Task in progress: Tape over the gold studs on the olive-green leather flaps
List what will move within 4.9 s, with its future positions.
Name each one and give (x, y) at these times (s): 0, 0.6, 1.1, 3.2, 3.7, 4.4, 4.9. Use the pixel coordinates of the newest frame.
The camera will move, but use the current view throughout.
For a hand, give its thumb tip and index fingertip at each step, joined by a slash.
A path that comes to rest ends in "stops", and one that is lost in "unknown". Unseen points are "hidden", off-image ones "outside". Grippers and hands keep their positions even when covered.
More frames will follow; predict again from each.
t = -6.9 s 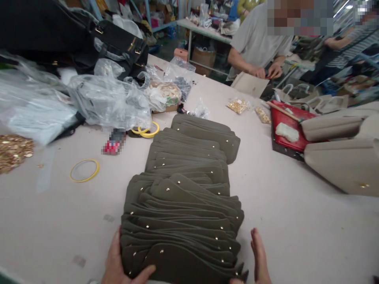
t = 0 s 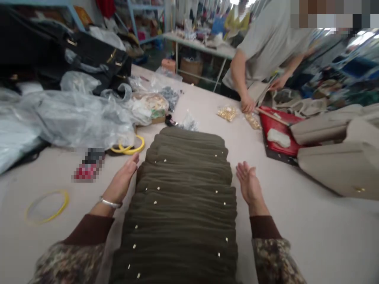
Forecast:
stack of olive-green leather flaps: (182, 207) (183, 239) (185, 227) (190, 207) stops
left hand: (133, 164)/(136, 156) outside outside unknown
right hand: (254, 167)/(242, 163) outside outside/(229, 275) unknown

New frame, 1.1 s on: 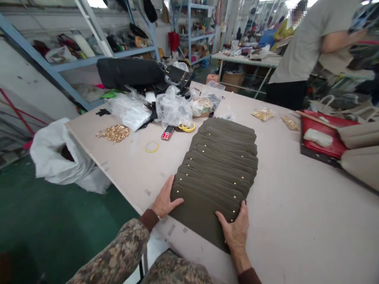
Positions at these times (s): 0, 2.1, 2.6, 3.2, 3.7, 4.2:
olive-green studded leather flap: (200, 219) hidden hidden (206, 212) (203, 214) (201, 207)

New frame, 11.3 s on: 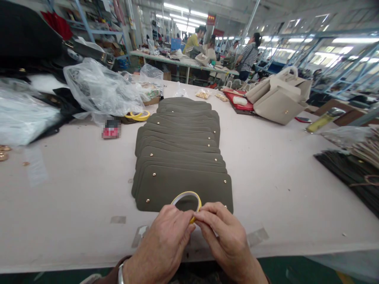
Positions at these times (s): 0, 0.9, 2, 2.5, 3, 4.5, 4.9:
thin yellow tape roll: (186, 207) (199, 201) (193, 196) (193, 195) (195, 199) (197, 196) (197, 195)
left hand: (192, 227)/(195, 232) (214, 221)/(217, 228) (200, 208)/(205, 212) (200, 209)/(206, 211) (205, 215)/(209, 194) (205, 210)/(209, 211) (204, 210)/(210, 210)
right hand: (204, 221)/(193, 216) (221, 214)/(219, 221) (229, 204)/(232, 205) (226, 204)/(223, 207) (223, 215)/(217, 209) (222, 191)/(221, 193) (226, 196)/(224, 200)

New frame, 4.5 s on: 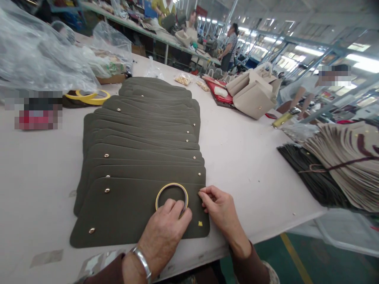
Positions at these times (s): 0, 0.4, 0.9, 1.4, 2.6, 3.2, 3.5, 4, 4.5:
thin yellow tape roll: (172, 200) (172, 200) (171, 201) (167, 216) (165, 200) (166, 200) (165, 200) (165, 201) (162, 193)
olive-green studded leather flap: (143, 211) (143, 211) (143, 211) (131, 238) (135, 255) (137, 258) (136, 258) (136, 260) (126, 247)
left hand: (181, 217)/(186, 217) (180, 217)/(187, 216) (180, 217)/(189, 215) (180, 234)/(186, 210) (176, 216)/(180, 220) (175, 217)/(179, 220) (175, 215)/(180, 218) (176, 215)/(180, 219) (173, 208)/(182, 195)
right hand: (200, 192)/(199, 194) (204, 198)/(202, 201) (202, 203)/(199, 208) (191, 230)/(181, 230) (201, 191)/(199, 193) (199, 217)/(196, 223) (201, 214)/(202, 210) (199, 217)/(196, 220) (197, 208)/(191, 204)

